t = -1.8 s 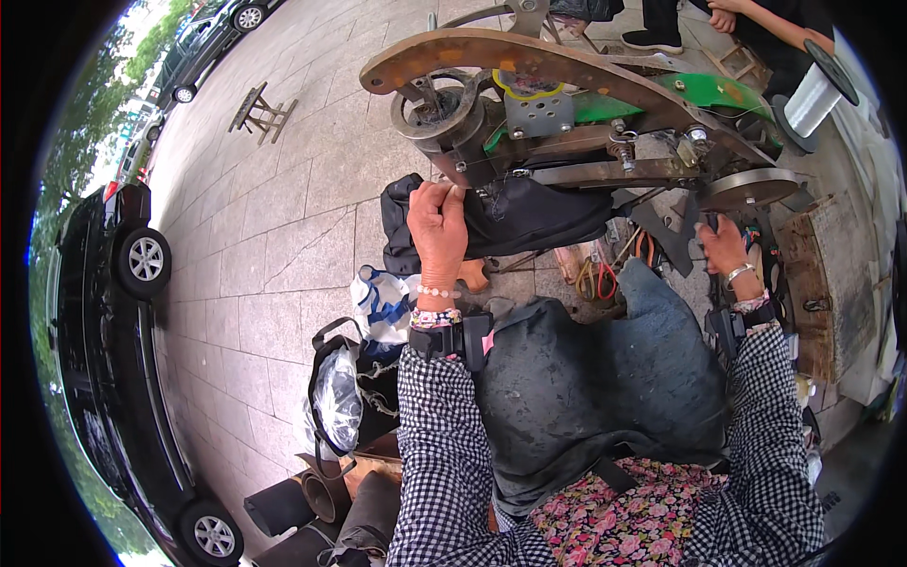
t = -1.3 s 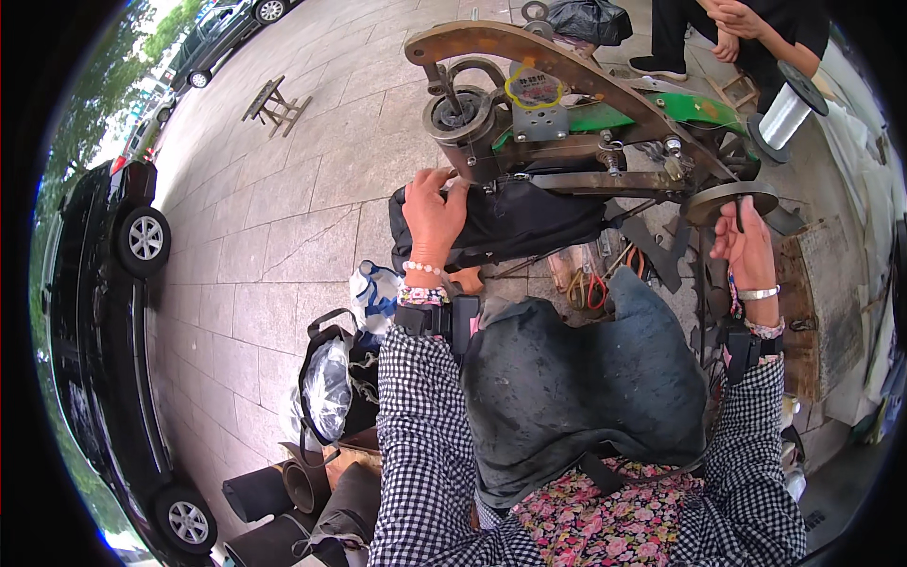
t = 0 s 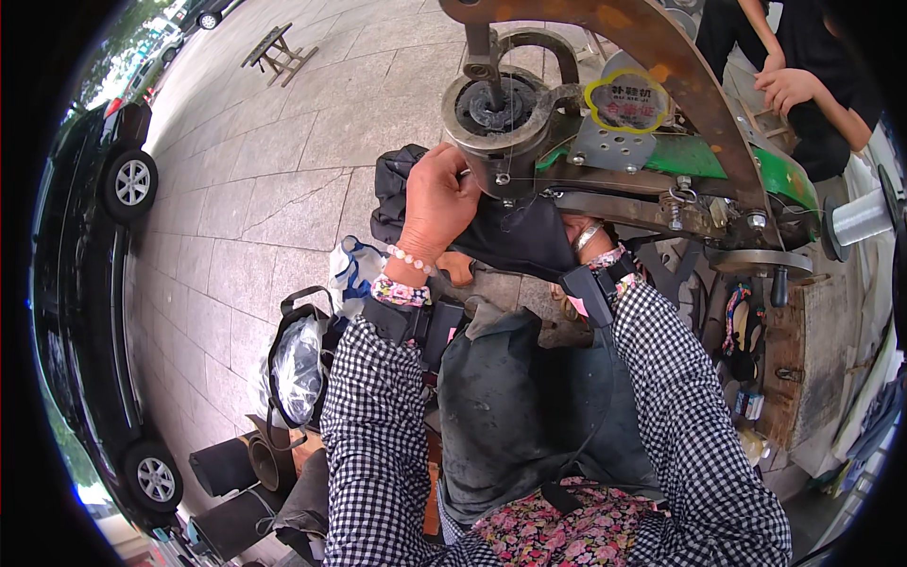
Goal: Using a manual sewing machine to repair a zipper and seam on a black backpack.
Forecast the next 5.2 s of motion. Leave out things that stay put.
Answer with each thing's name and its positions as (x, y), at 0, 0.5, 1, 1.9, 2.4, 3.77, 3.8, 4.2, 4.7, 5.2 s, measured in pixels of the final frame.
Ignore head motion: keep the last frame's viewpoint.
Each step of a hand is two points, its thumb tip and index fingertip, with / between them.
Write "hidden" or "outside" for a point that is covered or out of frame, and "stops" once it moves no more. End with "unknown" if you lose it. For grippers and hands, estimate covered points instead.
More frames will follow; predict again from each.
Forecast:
black backpack: (496, 234) (497, 230) (501, 231) (511, 224) (505, 228) (504, 231) (504, 231) (518, 230) (509, 235) (499, 236)
left hand: (470, 178)/(476, 169) (488, 175)/(494, 144) (487, 161)/(484, 143) (467, 161)/(471, 136) (479, 172)/(470, 132) (491, 173)/(487, 133) (488, 174)/(485, 135) (494, 171)/(499, 142) (480, 177)/(485, 153) (466, 174)/(467, 155)

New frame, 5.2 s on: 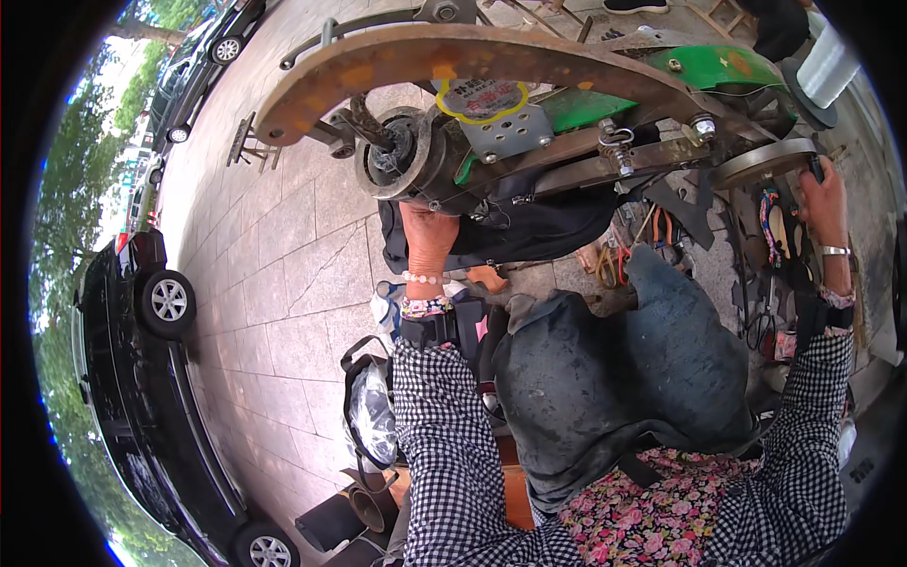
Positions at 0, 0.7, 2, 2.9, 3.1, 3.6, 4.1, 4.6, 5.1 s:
black backpack: (507, 232) (525, 223) (493, 234) (506, 220) (513, 217) (508, 228) (510, 220) (505, 229) (517, 220)
sewing machine hand wheel with crank: (765, 162) (778, 163) (752, 149) (731, 140) (741, 146) stops
left hand: (456, 188)/(449, 171) (467, 178)/(455, 209) (443, 203)/(440, 211) (457, 180)/(457, 189) (468, 176)/(467, 184) (481, 176)/(476, 181) (478, 190)/(462, 178) (498, 203)/(462, 179) (513, 192)/(480, 170)
right hand: (796, 166)/(798, 172) (754, 199)/(760, 201) (788, 150)/(789, 156) (742, 156)/(713, 149) (611, 174)/(588, 134) (475, 214)/(513, 214) (638, 99)/(628, 95) (656, 71)/(623, 48) (643, 81)/(640, 99)

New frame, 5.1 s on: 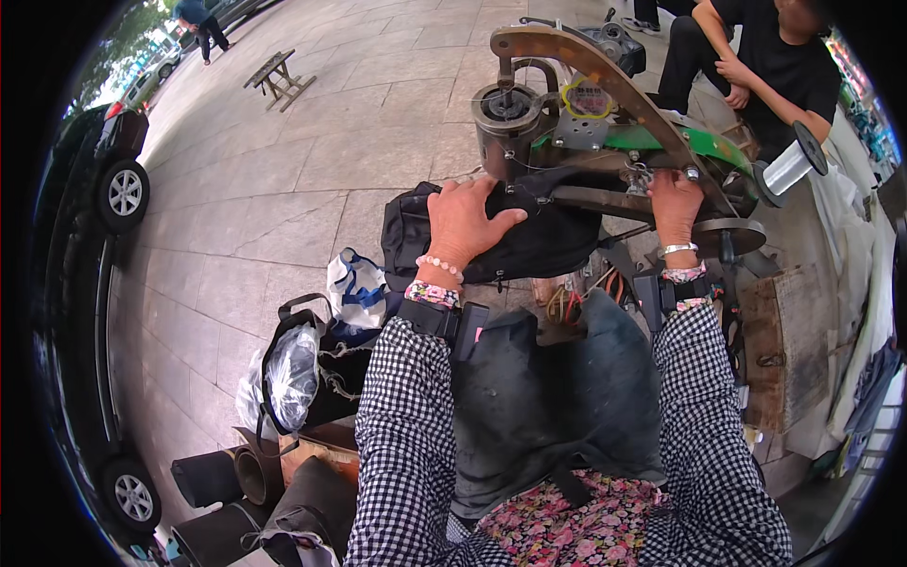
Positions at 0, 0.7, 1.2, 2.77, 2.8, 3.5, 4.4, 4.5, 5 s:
black backpack: (510, 241) (519, 238) (519, 231) (491, 230) (487, 229) (497, 229) (493, 226) (495, 226) (505, 219)
sewing machine hand wheel with crank: (727, 235) (727, 235) (740, 252) (719, 225) stops
left hand: (517, 216)/(494, 186) (519, 205)/(500, 184) (494, 186)/(491, 188) (421, 184)/(410, 185) (419, 185)/(408, 185) (430, 186)/(414, 185) (421, 194)/(424, 203) (426, 195)/(428, 203) (433, 200)/(436, 205)
right hand: (656, 166)/(646, 179) (611, 163)/(617, 170) (730, 255)/(742, 250) (719, 229)/(738, 232) (717, 230)/(738, 233) (655, 429)/(657, 430) (660, 379)/(663, 380) (638, 337)/(639, 334) (544, 323)/(545, 320)

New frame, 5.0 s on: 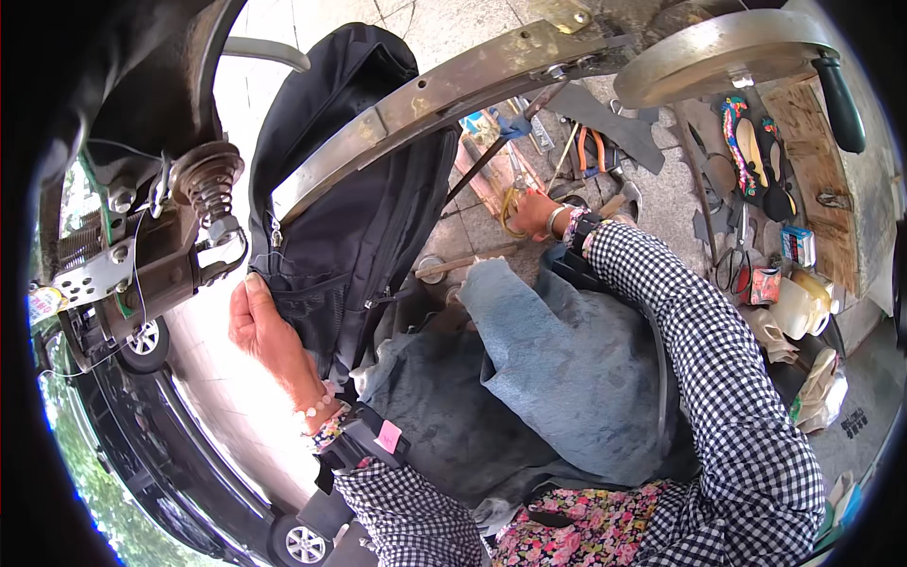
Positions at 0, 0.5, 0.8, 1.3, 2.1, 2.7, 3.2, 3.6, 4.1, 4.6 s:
black backpack: (354, 206) (350, 238) (326, 267) (332, 267) (320, 290) (314, 267) (303, 289) stops
scissors with red and yellow handles: (513, 196) (544, 189) (657, 234) (385, 242) (335, 246) (384, 149) (342, 179) (328, 169) (358, 173) (339, 176)
left hand: (250, 278)/(262, 272) (260, 266)/(274, 273) (267, 253)/(279, 262) (278, 236)/(291, 244) (271, 235)/(286, 241) (253, 239)/(264, 244) (238, 258)/(250, 265) stops
right hand: (518, 231)/(518, 225) (541, 197)/(544, 196) (641, 250)/(633, 213) (420, 292)/(377, 226) (356, 303)/(352, 241) (445, 174)/(367, 134) (379, 194)/(344, 174) (369, 186)/(331, 161) (402, 203)/(354, 154) (397, 186)/(356, 165)

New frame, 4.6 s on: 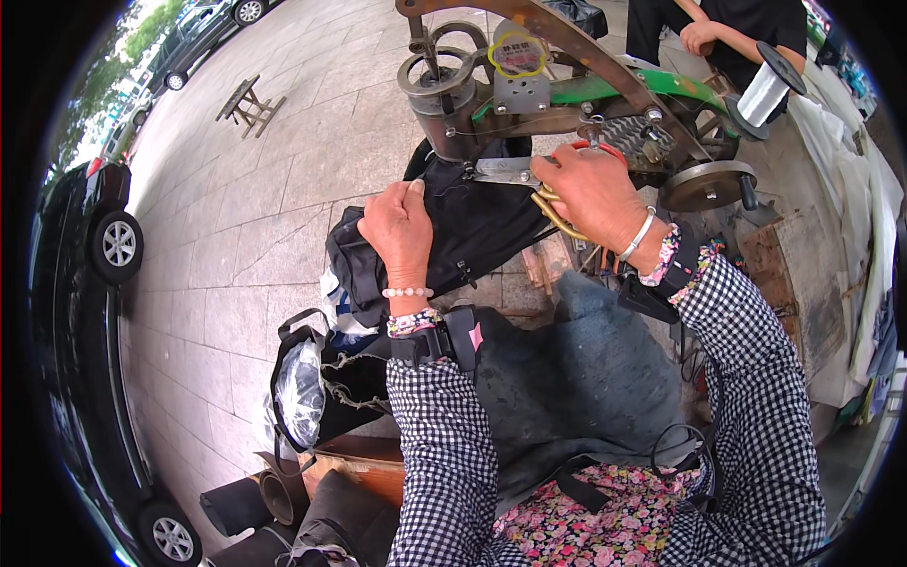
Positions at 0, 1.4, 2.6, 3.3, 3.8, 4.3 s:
black backpack: (442, 230) (433, 236) (744, 308) (617, 347) (608, 331) (615, 340)
scissors with red and yellow handles: (529, 176) (580, 221) (792, 300) (711, 244) (784, 229) (735, 272)
left hand: (418, 182)/(415, 193) (386, 213)/(383, 223) (685, 169)/(667, 193) (650, 215)/(634, 237) (639, 221)/(631, 236) (655, 236)/(637, 263)
right hand: (560, 193)/(553, 172) (602, 234)/(596, 214) (758, 350)/(782, 253) (699, 280)/(702, 224) (770, 251)/(783, 210) (737, 319)/(744, 255)

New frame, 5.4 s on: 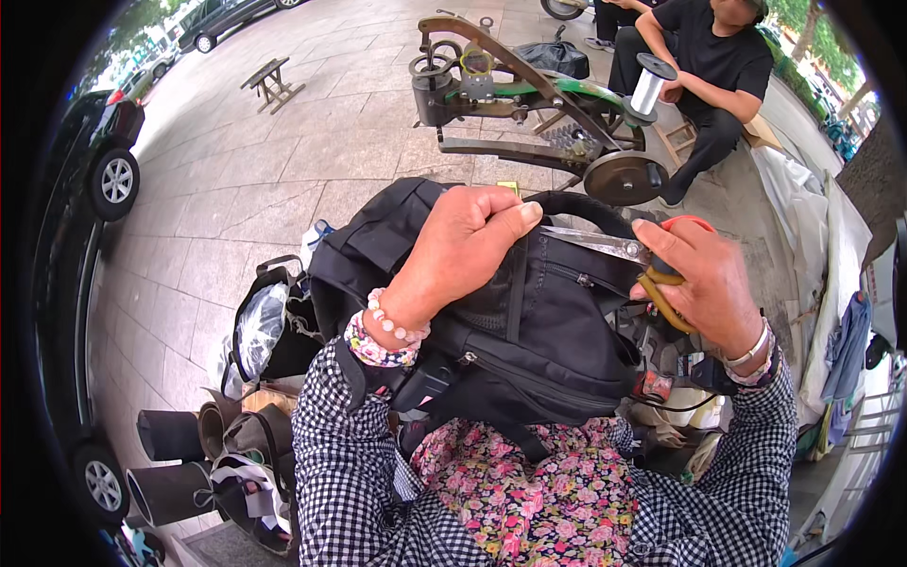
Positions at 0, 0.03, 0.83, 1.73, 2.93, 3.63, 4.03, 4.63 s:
scissors with red and yellow handles: (635, 252) (635, 253) (645, 253) (639, 269) (644, 273) (639, 274) (626, 278) (660, 292)
right hand: (642, 294)/(648, 226) (642, 294)/(648, 225) (664, 283)/(655, 227) (644, 316)/(642, 247) (663, 293)/(655, 246) (662, 293)/(650, 245) (645, 300)/(635, 252) (636, 333)/(639, 267)

